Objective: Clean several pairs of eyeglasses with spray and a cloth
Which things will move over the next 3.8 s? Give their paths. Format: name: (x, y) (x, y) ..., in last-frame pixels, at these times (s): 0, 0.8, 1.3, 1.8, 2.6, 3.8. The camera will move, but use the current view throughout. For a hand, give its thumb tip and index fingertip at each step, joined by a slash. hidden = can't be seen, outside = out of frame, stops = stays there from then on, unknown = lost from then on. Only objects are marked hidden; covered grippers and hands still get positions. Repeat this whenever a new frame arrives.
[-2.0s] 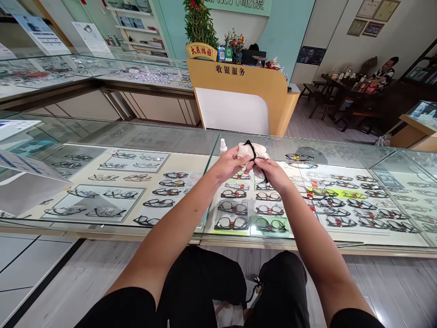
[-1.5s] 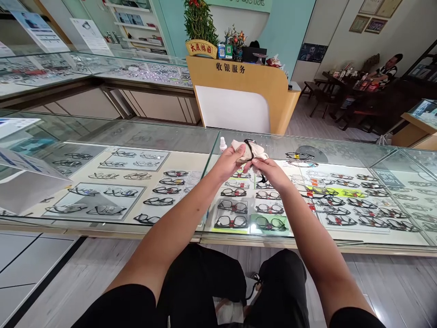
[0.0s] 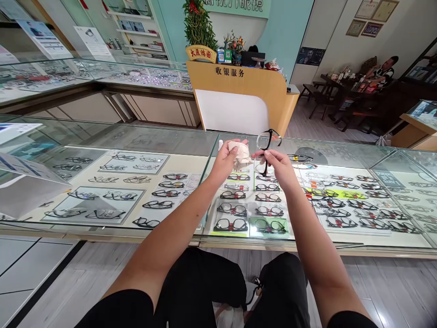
black and clear framed eyeglasses: (266, 150) (248, 160) (251, 157) (256, 156) (257, 155) (257, 159)
cream cleaning cloth: (240, 153) (236, 168) (237, 169) (244, 165) (249, 169) (250, 170)
left hand: (243, 145)/(241, 143) (238, 161)/(236, 158) (246, 166)/(245, 168) (255, 167)/(241, 159) (256, 164)/(253, 176) (259, 170)/(251, 172)
right hand: (264, 150)/(256, 158) (255, 165)/(249, 166) (258, 160)/(251, 154) (256, 154)/(252, 159) (258, 152)/(254, 155) (256, 153)/(251, 158)

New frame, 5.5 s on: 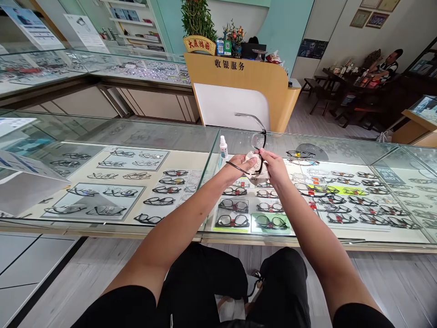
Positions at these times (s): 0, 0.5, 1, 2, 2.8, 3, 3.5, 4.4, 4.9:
black and clear framed eyeglasses: (259, 153) (256, 153) (269, 146) (257, 160) (260, 151) stops
cream cleaning cloth: (252, 165) (252, 165) (248, 156) (242, 165) (253, 162) (252, 161) (254, 161) stops
left hand: (262, 162)/(257, 163) (261, 161)/(259, 158) (245, 148)/(246, 152) (248, 151)/(250, 163) (261, 159)/(260, 154) (261, 156)/(260, 152) (263, 162)/(260, 156) (263, 161)/(263, 156) (256, 153)/(261, 154)
right hand: (259, 149)/(255, 153) (258, 149)/(254, 153) (272, 142)/(267, 146) (265, 158)/(254, 154) (261, 149)/(255, 153) (260, 151)/(255, 154) (262, 150)/(256, 153) stops

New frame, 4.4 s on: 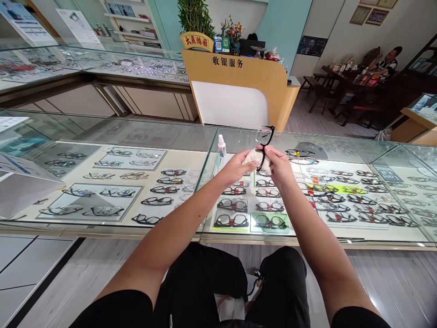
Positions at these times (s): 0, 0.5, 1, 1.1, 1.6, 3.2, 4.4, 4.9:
black and clear framed eyeglasses: (263, 148) (260, 149) (257, 151) (257, 151) (258, 149) (267, 146) (263, 147) (256, 154)
cream cleaning cloth: (255, 160) (254, 160) (252, 161) (251, 159) (254, 161) hidden (244, 144) (243, 147)
left hand: (262, 161)/(262, 155) (255, 152)/(260, 154) (256, 152)/(257, 154) (254, 149)/(257, 154) (261, 159)/(259, 156) unknown
right hand: (264, 148)/(257, 151) (263, 149)/(257, 151) (259, 152)/(256, 159) (260, 152)/(256, 157) (261, 149)/(256, 153) (268, 146)/(264, 147) (264, 149)/(257, 151) (255, 156)/(250, 161)

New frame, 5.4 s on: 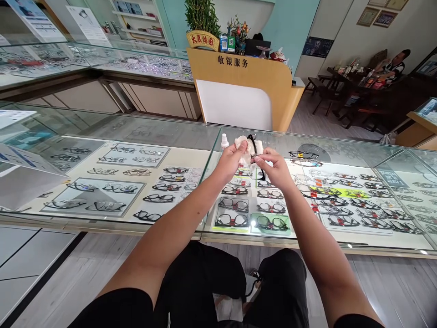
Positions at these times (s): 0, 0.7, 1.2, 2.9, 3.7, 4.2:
black and clear framed eyeglasses: (256, 156) (257, 158) (276, 143) (289, 133) (265, 146) (266, 138)
cream cleaning cloth: (247, 149) (247, 148) (257, 154) hidden (254, 174) (254, 174)
right hand: (254, 158)/(251, 164) (257, 158)/(253, 163) (277, 143)/(270, 146) (290, 142)/(283, 144) (272, 152)/(267, 152) (306, 145)/(306, 136)

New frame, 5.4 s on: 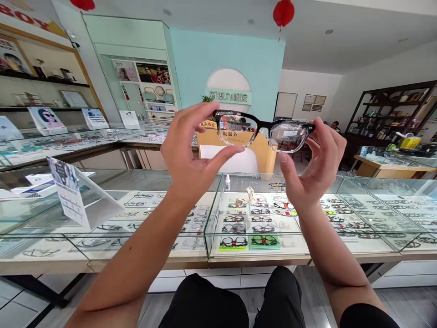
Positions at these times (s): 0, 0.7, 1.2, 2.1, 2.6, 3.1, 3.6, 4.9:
black and clear framed eyeglasses: (264, 132) (283, 146) (291, 152) (278, 159) (270, 178) (250, 216) (250, 225) (259, 234)
left hand: (242, 154)/(218, 103) (259, 163)/(235, 109) (267, 171)/(244, 114) (256, 181)/(225, 130) (253, 202)/(226, 160) (242, 237)/(226, 208) (244, 242)/(228, 215) (241, 242)/(247, 229)
right hand: (281, 158)/(320, 117) (297, 174)/(335, 133) (300, 178)/(340, 136) (296, 186)/(340, 143) (284, 198)/(315, 166) (264, 230)/(277, 204) (264, 236)/(273, 213) (264, 253)/(266, 228)

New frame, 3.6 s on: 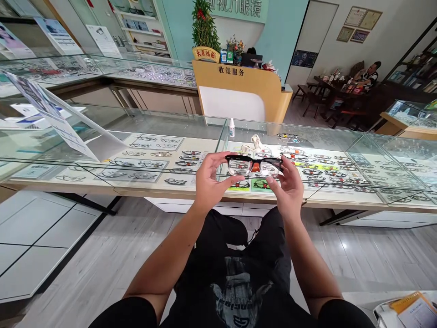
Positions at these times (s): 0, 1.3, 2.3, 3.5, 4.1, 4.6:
black and clear framed eyeglasses: (254, 167) (263, 177) (259, 188) (289, 141) (285, 143) (286, 143)
left hand: (246, 181)/(230, 155) (243, 182)/(250, 173) (249, 191)/(263, 196) (234, 161)/(228, 166) stops
right hand: (267, 179)/(281, 158) (266, 193)/(271, 171) (264, 201)/(263, 187) (292, 141)/(293, 140) (288, 144)/(288, 142) (292, 152)/(291, 150)

